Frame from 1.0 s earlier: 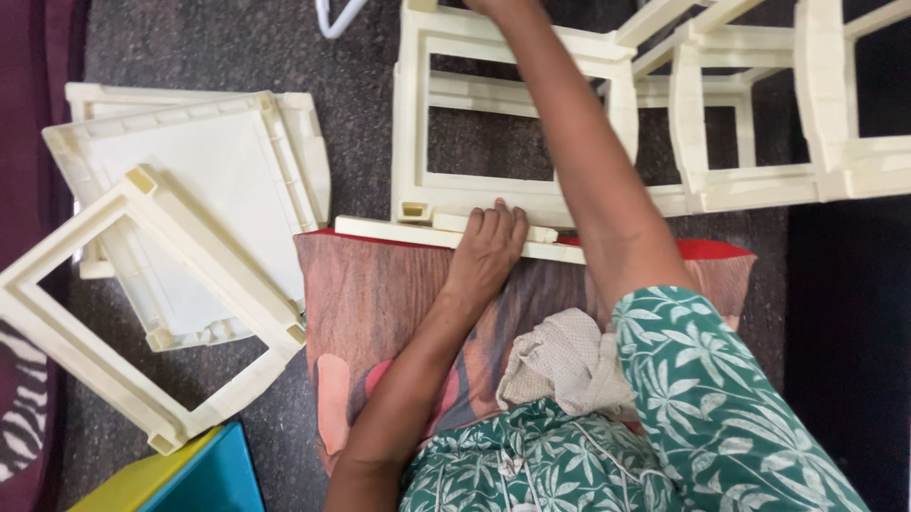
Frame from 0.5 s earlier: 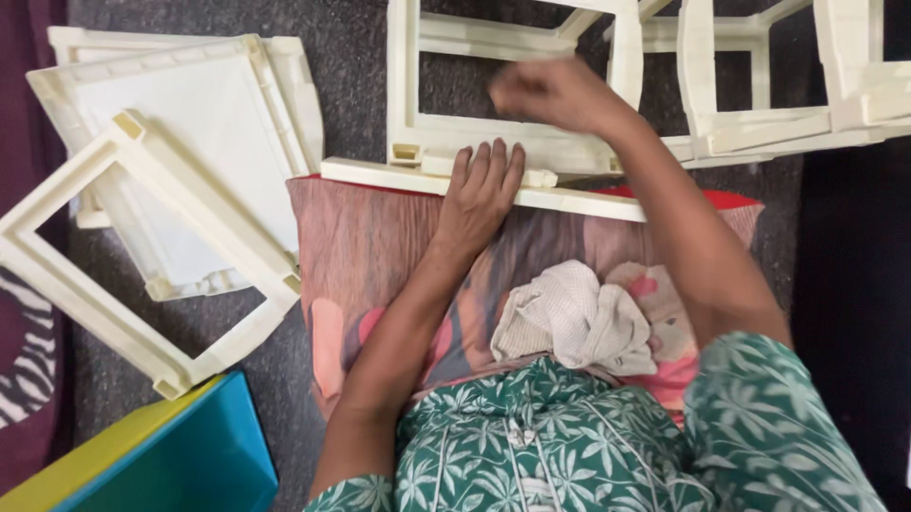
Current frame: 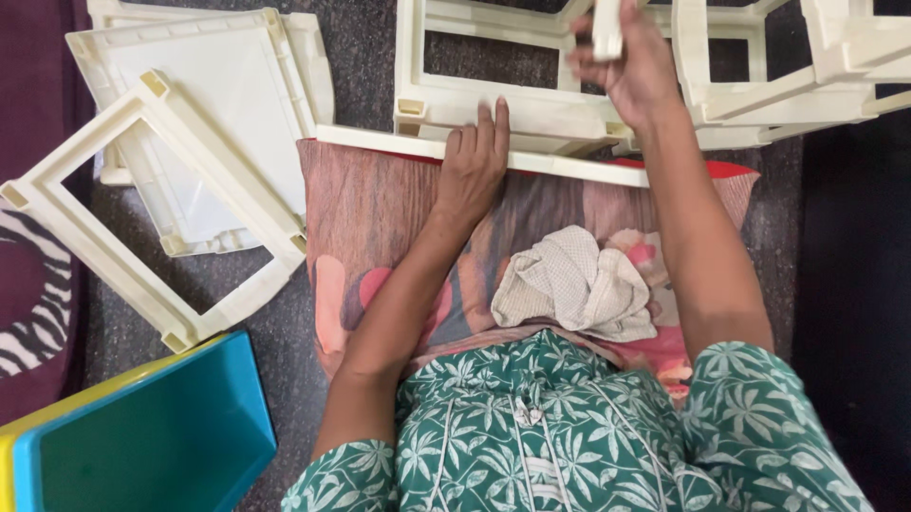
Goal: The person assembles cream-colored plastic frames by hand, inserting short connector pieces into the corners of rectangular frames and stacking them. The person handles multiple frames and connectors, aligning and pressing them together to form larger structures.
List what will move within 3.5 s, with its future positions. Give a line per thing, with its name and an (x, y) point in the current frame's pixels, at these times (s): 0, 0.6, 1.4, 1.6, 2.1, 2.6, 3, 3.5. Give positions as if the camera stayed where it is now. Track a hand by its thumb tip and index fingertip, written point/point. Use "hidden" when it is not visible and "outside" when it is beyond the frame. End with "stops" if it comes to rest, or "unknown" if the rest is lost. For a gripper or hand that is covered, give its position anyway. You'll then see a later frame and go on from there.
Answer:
cream plastic connector post: (608, 28) (429, 44) (424, 60) (416, 67) (414, 77) (425, 102) stops
cream plastic connector post: (420, 146) (424, 143) (418, 143) (421, 146) (421, 138) (423, 148) (433, 156) (435, 161)
cream plastic connector post: (562, 166) (562, 166) (562, 166) (562, 166) (562, 166) (588, 174) (729, 195) (680, 128)
left hand: (494, 142)/(495, 98) (496, 152)/(499, 133) (491, 150)/(494, 128) (490, 153)/(492, 135) (495, 152)/(500, 119) (487, 153)/(492, 135) (477, 157)/(484, 150) (476, 163)/(489, 123)
right hand: (613, 16)/(586, 19) (448, 106)/(439, 69) (417, 64)/(420, 37) (402, 73)/(417, 40) (404, 101)/(420, 64) (553, 190)/(561, 160) (676, 194)/(695, 177) (688, 131)/(708, 113)

